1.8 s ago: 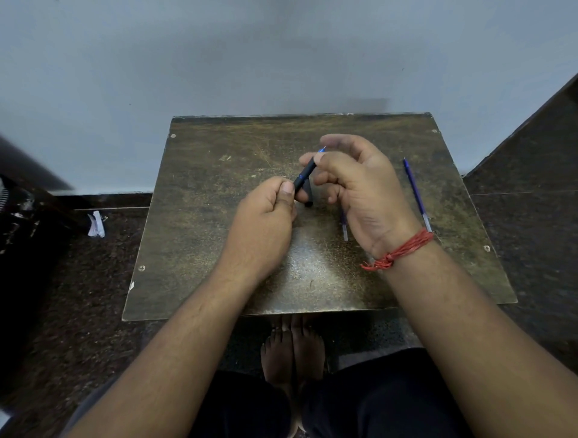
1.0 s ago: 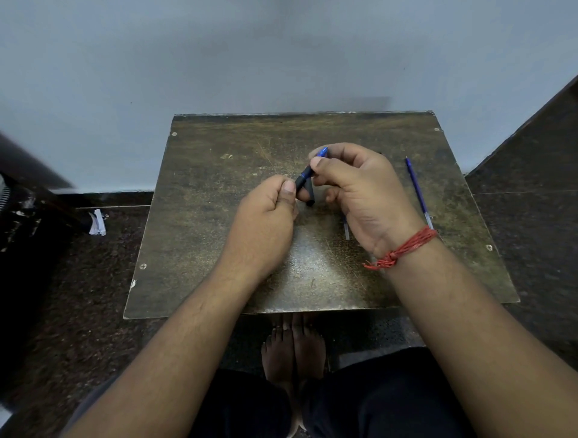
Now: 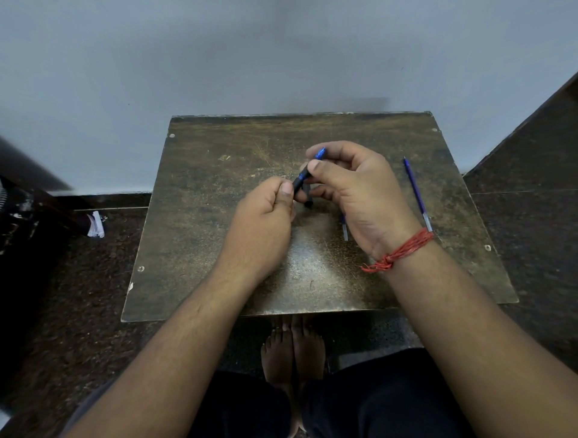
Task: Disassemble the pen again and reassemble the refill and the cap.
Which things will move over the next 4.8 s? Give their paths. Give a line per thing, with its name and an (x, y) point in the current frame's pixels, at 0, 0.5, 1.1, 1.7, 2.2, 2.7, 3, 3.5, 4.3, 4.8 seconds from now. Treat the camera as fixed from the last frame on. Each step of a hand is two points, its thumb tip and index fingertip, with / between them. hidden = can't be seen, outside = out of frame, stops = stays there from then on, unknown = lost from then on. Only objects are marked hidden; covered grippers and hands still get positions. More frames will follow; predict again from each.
black pen barrel: (295, 186) (297, 185) (297, 186) (300, 186) (286, 178) (288, 179) (290, 180) (298, 184) stops
black pen grip with blue tip: (312, 165) (312, 165) (313, 164) (346, 142) (332, 171) (316, 194) stops
blue ink refill: hidden hidden hidden (315, 169) (298, 159) (298, 160) (304, 160) (370, 141) (397, 169) hidden
left hand: (285, 180)/(304, 199) (285, 180)/(303, 199) (285, 181)/(305, 199) (286, 182)/(307, 200) (275, 174)/(296, 190) (277, 175)/(296, 193) (280, 177)/(292, 204) (287, 183)/(307, 200) stops
right hand: (311, 168)/(309, 158) (315, 170)/(307, 156) (318, 169)/(309, 155) (349, 142)/(346, 131) (322, 169)/(328, 165) (331, 150)/(323, 154) (297, 163)/(298, 177) (390, 122)/(384, 130) (391, 165)/(400, 167) (340, 177)/(351, 182)

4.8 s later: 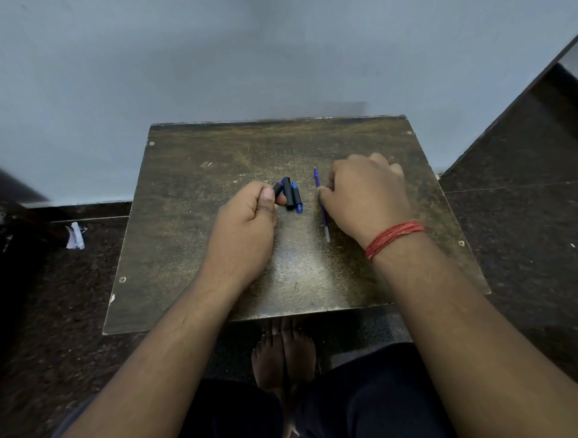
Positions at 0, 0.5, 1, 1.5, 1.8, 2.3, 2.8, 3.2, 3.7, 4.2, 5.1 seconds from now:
black pen barrel: (277, 189) (278, 189) (277, 188) (277, 189) (278, 190) (277, 190) (276, 188) (268, 183) (267, 182) (279, 190) (280, 192)
black pen grip with blue tip: (297, 197) (297, 197) (297, 197) (297, 197) (297, 197) (297, 197) (297, 197) (294, 191) (311, 164) (328, 139) (314, 149)
blue ink refill: (322, 204) (320, 195) (317, 179) (323, 158) (324, 154) (291, 169) (287, 168) (277, 163) (275, 163) (290, 172) (290, 177)
left hand: (267, 187)/(287, 203) (266, 186)/(287, 202) (265, 185)/(285, 200) (266, 186)/(286, 202) (267, 187)/(285, 203) (266, 187)/(282, 203) (265, 186)/(278, 205) (257, 182)/(276, 195) (257, 182)/(277, 194) (267, 189)/(284, 204) (268, 189)/(284, 204)
right hand: (320, 180)/(332, 185) (321, 188)/(326, 192) (315, 171)/(321, 174) (328, 152)/(334, 143) (331, 148)/(335, 142) (293, 162)/(296, 164) (281, 171)/(285, 178) (295, 193)/(299, 186) (314, 175)/(306, 167) (325, 143)/(327, 134) (312, 158)/(307, 145)

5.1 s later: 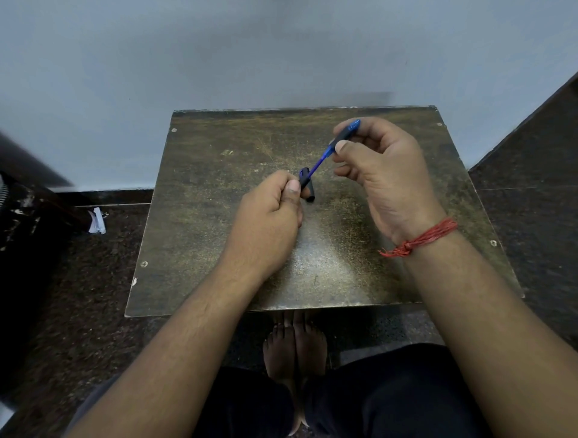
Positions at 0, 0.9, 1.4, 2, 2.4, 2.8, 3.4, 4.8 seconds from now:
black pen barrel: (303, 182) (303, 180) (304, 178) (304, 177) (303, 176) (303, 176) (303, 177) (279, 172)
black pen grip with blue tip: (343, 136) (320, 158) (318, 158) (318, 158) (315, 156) (316, 158) (315, 159) (291, 151)
left hand: (292, 178)/(308, 195) (298, 180)/(304, 202) (297, 178)/(303, 203) (298, 177)/(305, 200) (295, 175)/(307, 193) (295, 175)/(305, 193) (297, 175)/(306, 196) (277, 171)/(286, 183)
right hand: (338, 148)/(334, 134) (302, 159)/(317, 169) (305, 148)/(319, 152) (311, 154)/(310, 146) (317, 158)/(315, 139) (317, 157)/(319, 137) (318, 158)/(311, 148) (300, 175)/(311, 160)

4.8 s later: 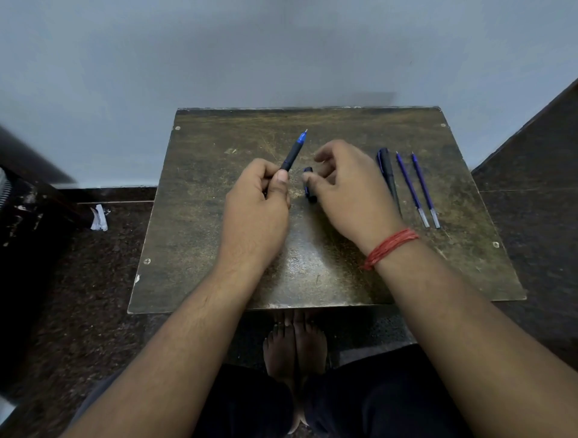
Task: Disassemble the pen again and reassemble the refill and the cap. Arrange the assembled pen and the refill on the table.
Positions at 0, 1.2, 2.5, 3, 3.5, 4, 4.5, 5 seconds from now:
black pen barrel: (283, 171) (306, 182) (370, 163) (372, 207) (344, 188) (284, 190) (289, 213) (289, 213)
black pen grip with blue tip: (295, 150) (320, 165) hidden hidden hidden hidden hidden hidden
black pen cap with blue clip: (310, 184) (346, 138) (364, 140) (363, 163) (338, 165) (280, 167) stops
blue ink refill: (412, 189) (412, 189) (412, 189) (412, 189) (412, 189) (412, 189) (408, 173) (340, 167)
blue ink refill: (425, 189) (425, 189) (425, 189) (425, 189) (425, 189) (425, 189) (419, 168) (344, 162)
black capped pen: (390, 183) (390, 183) (390, 183) (390, 183) (352, 168) (289, 167) (297, 196) (297, 196)
left hand: (280, 170)/(289, 182) (301, 183)/(305, 196) (313, 187)/(311, 174) (299, 187)/(290, 154) (275, 172)/(265, 139) (255, 189)/(242, 153) (280, 191)/(269, 154) (276, 190)/(265, 154)
right hand: (304, 174)/(314, 159) (337, 144)/(338, 123) (368, 151)/(370, 149) (379, 162)/(397, 161) (349, 186)/(358, 170) (279, 189)/(293, 169) (412, 182)/(428, 164) (356, 188)/(344, 177)

